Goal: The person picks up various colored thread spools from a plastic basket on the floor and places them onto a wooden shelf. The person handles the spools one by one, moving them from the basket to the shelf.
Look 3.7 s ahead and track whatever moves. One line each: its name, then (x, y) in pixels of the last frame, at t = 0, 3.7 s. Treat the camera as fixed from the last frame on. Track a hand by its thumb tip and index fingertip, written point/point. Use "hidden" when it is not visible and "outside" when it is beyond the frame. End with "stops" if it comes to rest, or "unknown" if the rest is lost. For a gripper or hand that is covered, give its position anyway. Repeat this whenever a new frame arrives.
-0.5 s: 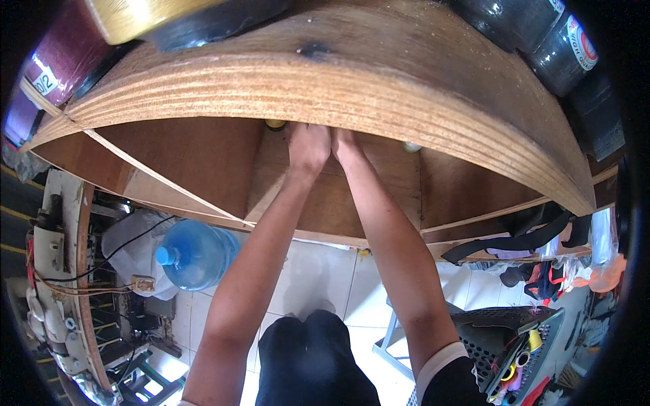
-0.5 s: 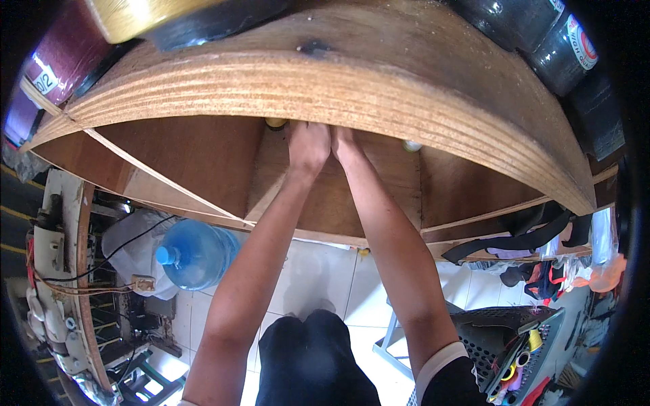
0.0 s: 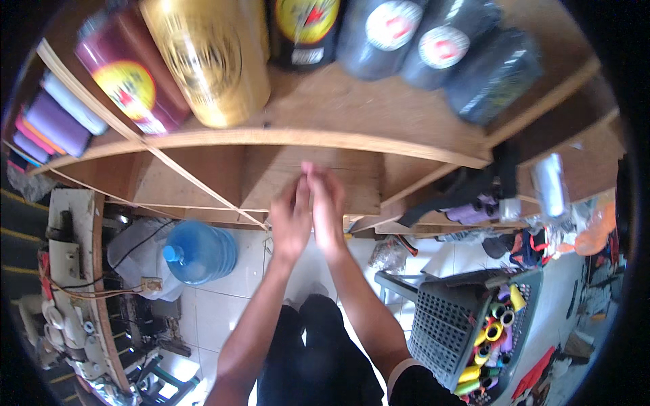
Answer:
left hand: (305, 186)/(307, 182) (257, 375)/(256, 371)
right hand: (312, 174)/(306, 171) (435, 373)/(450, 365)

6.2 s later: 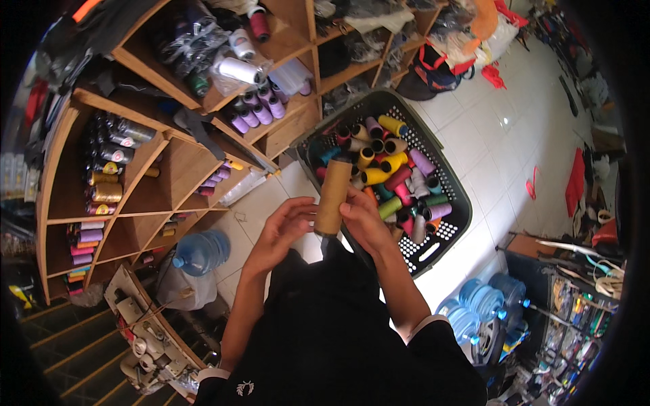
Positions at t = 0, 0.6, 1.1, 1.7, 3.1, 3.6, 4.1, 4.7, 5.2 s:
tan thread spool: (332, 196) (253, 194) (250, 198) (238, 202) (199, 224) (207, 213) (233, 237) (211, 228) (204, 234)
left hand: (304, 219)/(310, 203) (271, 232)/(259, 195) (252, 236)/(257, 199) (255, 237)/(242, 199) (219, 235)/(209, 207) (204, 226)/(203, 194) (245, 255)/(226, 218) (237, 229)/(205, 224) (238, 234)/(198, 226)
right hand: (340, 206)/(327, 184) (279, 218)/(280, 197) (278, 212)/(279, 197) (296, 212)/(299, 211) (266, 270)/(268, 266) (262, 268)/(264, 263) (249, 211)/(250, 206) (239, 218)/(245, 212) (245, 226)/(225, 209)

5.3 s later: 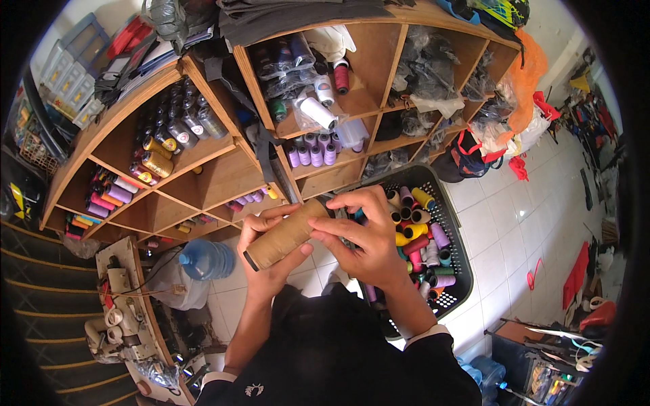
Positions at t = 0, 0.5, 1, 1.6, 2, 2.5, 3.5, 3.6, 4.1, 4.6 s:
tan thread spool: (287, 233) (270, 232) (251, 233) (215, 228) (224, 203) (216, 158) hidden hidden hidden hidden
left hand: (313, 246)/(278, 226) (293, 236)/(264, 226) (255, 250)/(236, 235) (216, 242)/(208, 231) (225, 212)/(220, 206) (217, 167)/(212, 164) (219, 157)/(213, 149) (220, 158)/(214, 150) (219, 158)/(215, 153) (219, 201)/(214, 199)
right hand: (326, 234)/(320, 219) (300, 233)/(302, 223) (260, 248)/(261, 228) (223, 240)/(221, 225) (230, 212)/(228, 201) (221, 166)/(220, 158) (217, 151)/(220, 138) (219, 151)/(221, 139) (219, 145)/(224, 137) (232, 184)/(232, 179)

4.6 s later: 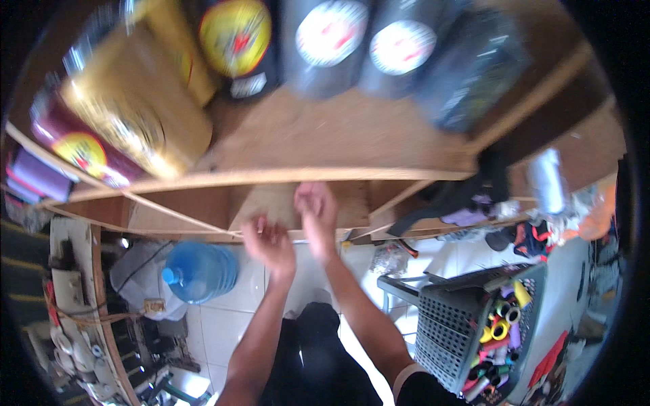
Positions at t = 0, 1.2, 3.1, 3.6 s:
orange thread spool: (463, 348) (463, 348) hidden (541, 365)
left hand: (266, 226)/(258, 220) (318, 330)/(306, 332) (278, 396)/(274, 396) (549, 392)/(552, 368)
right hand: (298, 199)/(301, 191) (476, 361)/(478, 359) (456, 346)/(464, 342) (567, 373)/(573, 347)

